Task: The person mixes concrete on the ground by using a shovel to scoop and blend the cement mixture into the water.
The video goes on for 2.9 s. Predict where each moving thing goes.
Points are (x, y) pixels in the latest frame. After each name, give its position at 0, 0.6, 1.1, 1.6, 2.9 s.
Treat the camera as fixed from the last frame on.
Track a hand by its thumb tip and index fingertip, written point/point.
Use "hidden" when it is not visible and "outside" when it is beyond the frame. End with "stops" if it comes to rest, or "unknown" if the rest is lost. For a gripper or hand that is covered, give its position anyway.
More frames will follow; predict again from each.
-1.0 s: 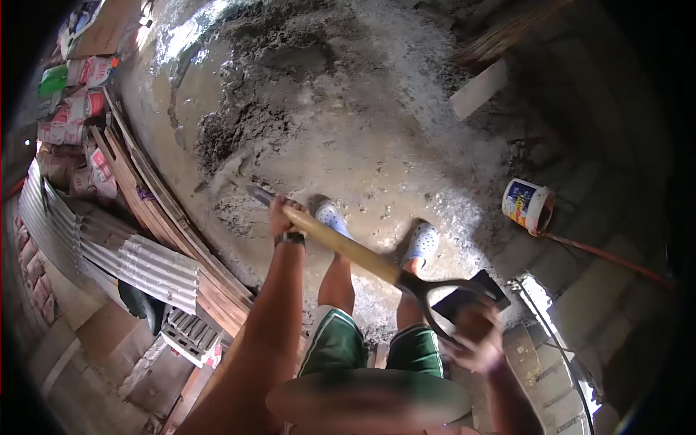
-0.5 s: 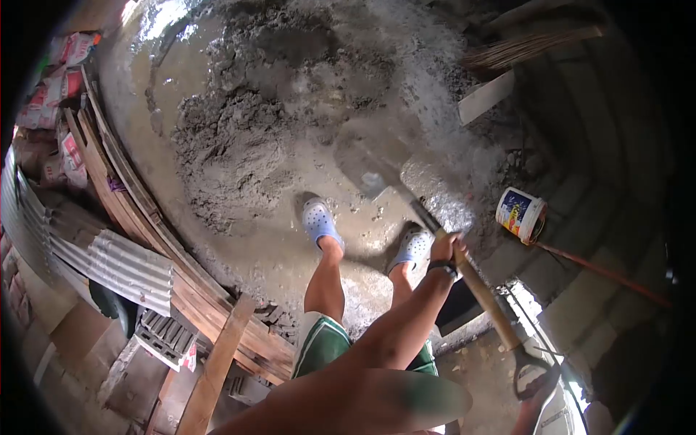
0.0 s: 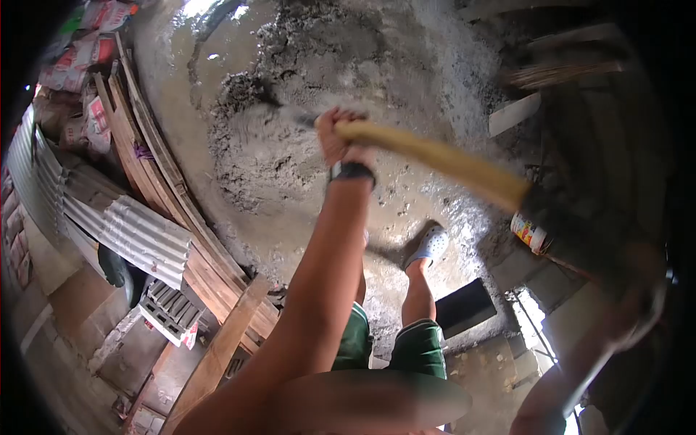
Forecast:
shovel with wooden shaft and black D-grip: (397, 141) (379, 254) (472, 244) (385, 216) (410, 173)
left hand: (334, 105)/(334, 118) (329, 190)/(332, 195) (461, 219)/(464, 222) (362, 183)/(361, 189) (388, 143)/(388, 150)
right hand: (633, 269)/(629, 256) (475, 388)/(490, 389) (577, 363)/(571, 361) (500, 280)/(497, 290) (544, 262)/(542, 257)

